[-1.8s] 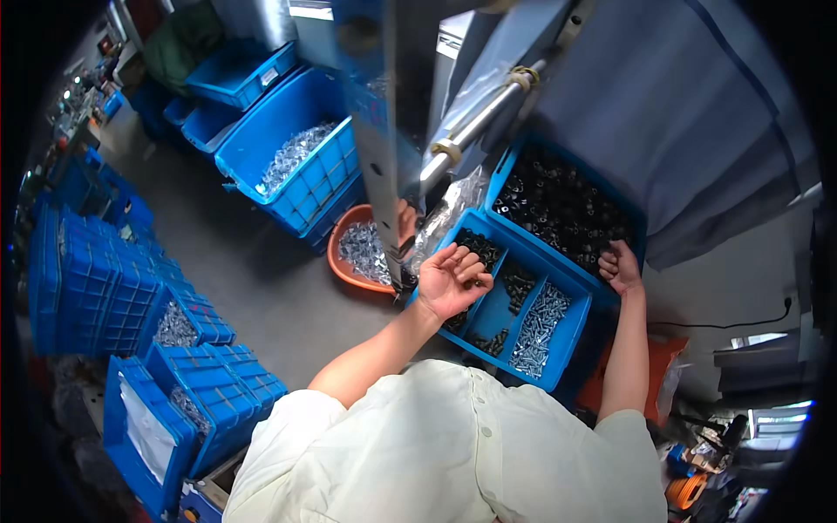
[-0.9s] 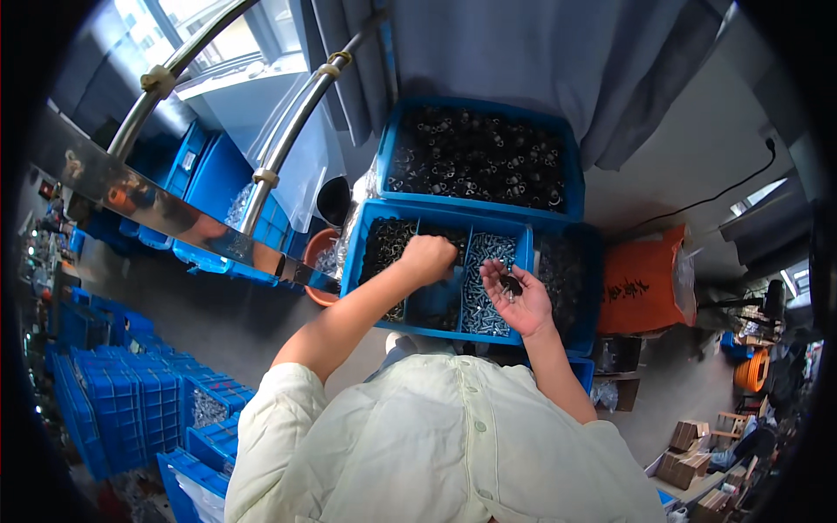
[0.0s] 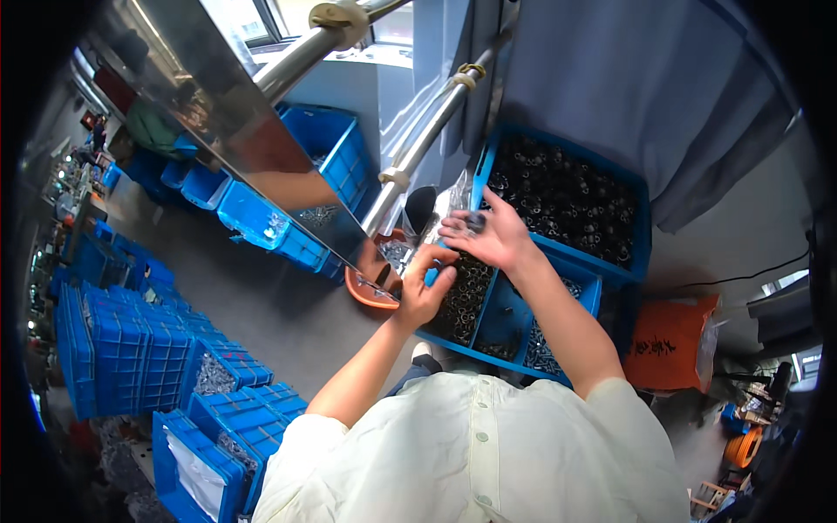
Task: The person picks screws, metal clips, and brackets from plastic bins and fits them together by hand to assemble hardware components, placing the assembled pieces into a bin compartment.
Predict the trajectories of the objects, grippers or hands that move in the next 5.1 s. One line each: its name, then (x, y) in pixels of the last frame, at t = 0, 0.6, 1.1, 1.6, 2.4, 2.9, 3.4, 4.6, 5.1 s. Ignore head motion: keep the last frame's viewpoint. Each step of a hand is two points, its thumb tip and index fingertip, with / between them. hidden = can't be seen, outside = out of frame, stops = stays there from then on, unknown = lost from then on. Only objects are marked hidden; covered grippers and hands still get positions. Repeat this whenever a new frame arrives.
handful of black brackets and screws: hidden hidden hidden (580, 315) (596, 229) (567, 319) hidden hidden hidden
left hand: (454, 272)/(455, 260) (466, 305)/(472, 295) (462, 305)/(465, 305) (456, 302)/(459, 300) (471, 293)/(474, 298) (505, 312)/(503, 304) (549, 337)/(556, 332) (472, 300)/(484, 287) (475, 287)/(479, 281)
right hand: (482, 189)/(447, 208) (554, 320)/(554, 304) (540, 324)/(536, 313) (586, 307)/(577, 306) (593, 222)/(592, 229) (574, 297)/(568, 307) (556, 316)/(546, 317) (546, 322)/(550, 305) (542, 323)/(539, 315)

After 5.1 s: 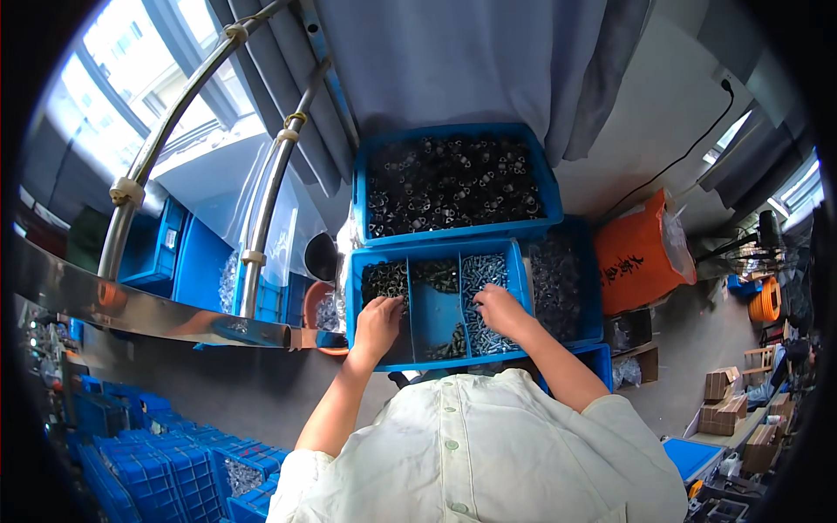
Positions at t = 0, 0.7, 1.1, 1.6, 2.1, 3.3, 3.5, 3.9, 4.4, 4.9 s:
handful of black brackets and screws: hidden hidden (448, 213) (498, 262) (489, 290) (319, 250) hidden hidden hidden hidden
left hand: (399, 306)/(400, 299) (380, 313)/(380, 309) (430, 321)/(430, 316) (449, 336)/(446, 329) (461, 323)/(456, 314) (363, 308)/(364, 292) (353, 312)/(359, 293) (398, 327)/(400, 318) (398, 320)/(399, 316) (442, 336)/(441, 335)
right hand: (482, 308)/(476, 302) (449, 211)/(448, 211) (453, 228)/(454, 218) (491, 238)/(492, 256) (494, 264)/(482, 276) (315, 233)/(321, 230) (330, 240)/(331, 227) (481, 323)/(484, 302) (478, 320)/(477, 311) (501, 282)/(502, 292)

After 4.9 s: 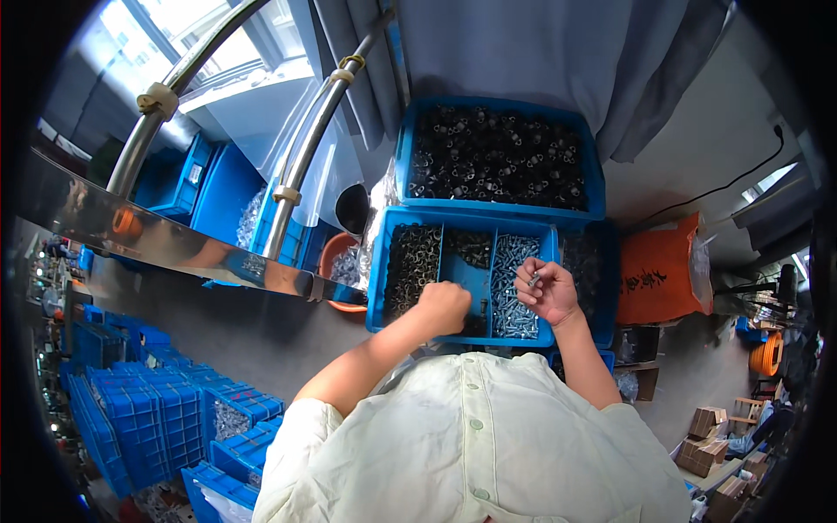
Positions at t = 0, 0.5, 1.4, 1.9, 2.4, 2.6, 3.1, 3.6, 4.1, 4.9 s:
handful of black brackets and screws: (534, 280) (509, 173) (515, 173) (504, 284) (427, 220) hidden hidden hidden hidden hidden
left hand: (463, 310)/(462, 309) (459, 324)/(461, 312) (464, 294)/(463, 288) (489, 287)/(491, 274) (395, 276)/(397, 272) (383, 269)/(392, 264) (419, 299)/(423, 290) (422, 280)/(428, 280) (427, 259)/(435, 261) (474, 299)/(471, 295)
right hand: (535, 266)/(534, 276) (505, 175)/(506, 169) (509, 167)/(507, 172) (504, 256)/(490, 259) (425, 188)/(409, 203) (358, 165)/(354, 183) (503, 250)/(501, 242) (502, 300)/(500, 291) (503, 289)/(503, 283) (508, 280)/(509, 278)

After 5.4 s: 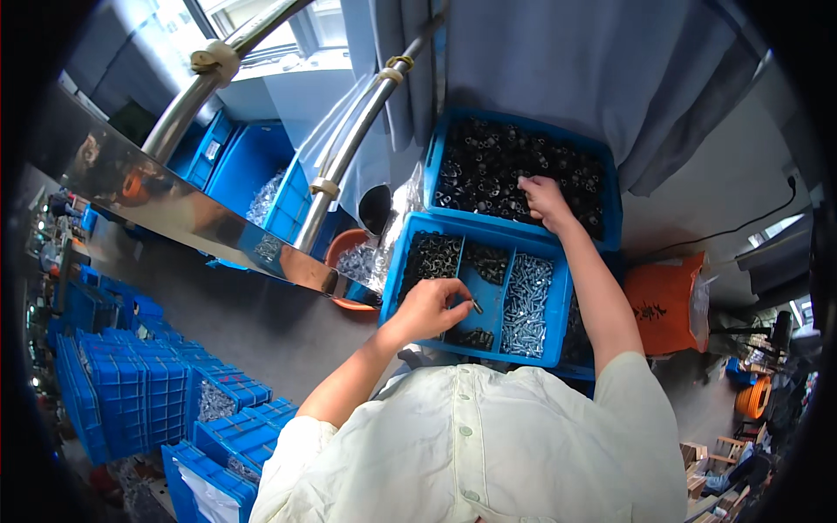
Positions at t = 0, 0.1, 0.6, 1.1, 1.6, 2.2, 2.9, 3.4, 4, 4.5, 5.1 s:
handful of black brackets and screws: (524, 183) (527, 195) (536, 248) (513, 298) hidden hidden hidden hidden hidden hidden hidden
handful of black brackets and screws: hidden hidden hidden hidden hidden hidden hidden (541, 294) (556, 231) (564, 189) (560, 244)
dark metal bolts: (475, 305) (475, 311) (494, 291) hidden hidden hidden hidden hidden hidden hidden hidden
left hand: (469, 306)/(465, 298) (471, 312)/(467, 306) (488, 292)/(488, 281) (497, 312)/(505, 304) (402, 261)/(411, 251) (446, 288)/(448, 278) (436, 293)/(441, 286) (431, 283)/(439, 278) (454, 303)/(457, 296) (464, 325)/(462, 322) (517, 296)/(521, 287)
right hand: (526, 183)/(524, 193) (506, 178)/(509, 185) (534, 226)/(526, 233) (519, 278)/(509, 281) (386, 178)/(381, 189) (521, 310)/(517, 300) (509, 318)/(514, 311) (551, 284)/(544, 286) (548, 211)/(554, 201) (557, 188)/(561, 194) (563, 225)/(560, 239)

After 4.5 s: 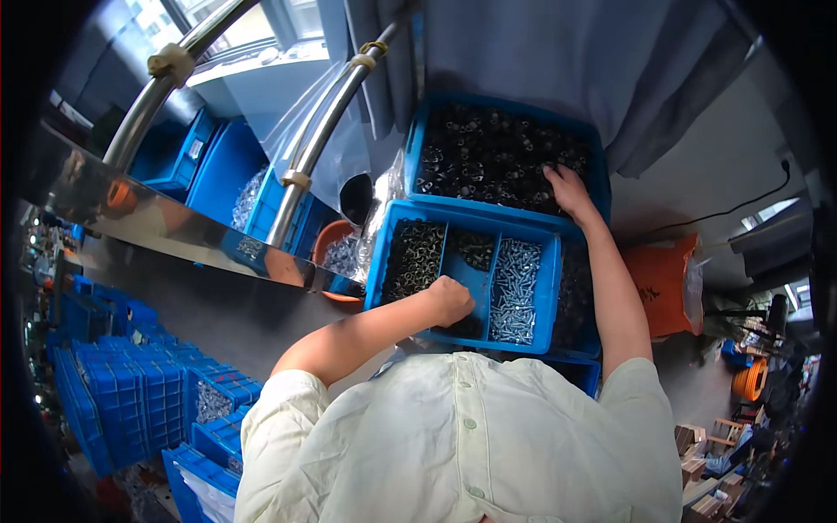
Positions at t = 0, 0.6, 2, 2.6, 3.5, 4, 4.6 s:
handful of black brackets and screws: (549, 171) (546, 227) hidden hidden hidden hidden hidden
handful of black brackets and screws: hidden hidden hidden hidden (524, 275) (528, 178) (509, 277)
left hand: (452, 313)/(449, 310) (503, 281)/(506, 272) (398, 269)/(397, 252) (417, 287)/(418, 286) (456, 305)/(453, 303) (460, 307)/(457, 301) (493, 277)/(494, 264)
right hand: (543, 170)/(546, 176) (549, 207)/(546, 221) (462, 159)/(441, 164) (510, 301)/(511, 294) (522, 242)/(523, 263) (522, 179)/(531, 183) (506, 256)/(496, 256)

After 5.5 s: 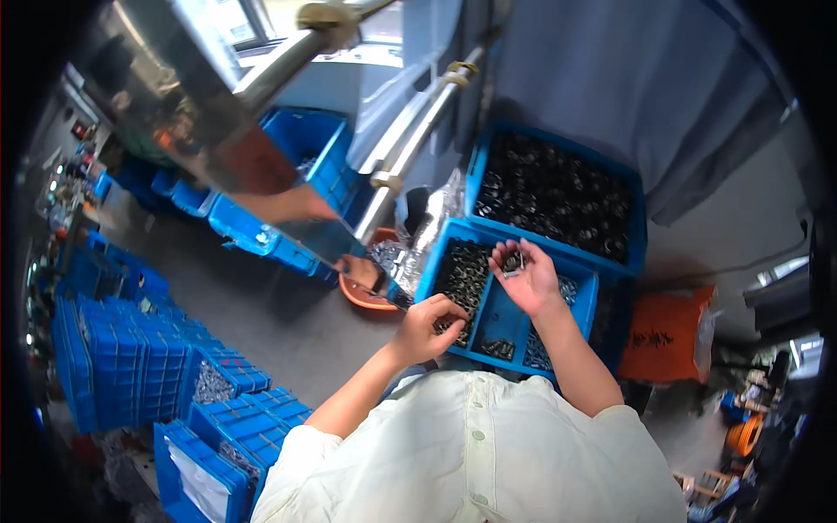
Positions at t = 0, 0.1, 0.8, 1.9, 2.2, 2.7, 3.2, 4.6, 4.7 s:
handful of black brackets and screws: (513, 261) (466, 216) hidden hidden hidden hidden hidden hidden hidden
handful of black brackets and screws: hidden hidden hidden (545, 326) (584, 318) (553, 209) (578, 219) (549, 324) (553, 327)
clear plastic film: (392, 111) (392, 111) (392, 111) (352, 105) (400, 125) stops
left hand: (460, 323)/(463, 314) (455, 314)/(457, 301) (446, 336)/(452, 319) (335, 95)/(311, 104) (311, 159)/(320, 172) (463, 321)/(466, 315) (463, 310)/(468, 304) (537, 338)/(545, 326) (548, 331)/(562, 320)
right hand: (520, 240)/(508, 242) (476, 190)/(457, 196) (548, 283)/(551, 272) (546, 314)/(543, 313) (586, 287)/(580, 295) (548, 214)/(558, 212) (577, 212)/(575, 224) (556, 303)/(544, 304) (560, 303)/(549, 299)

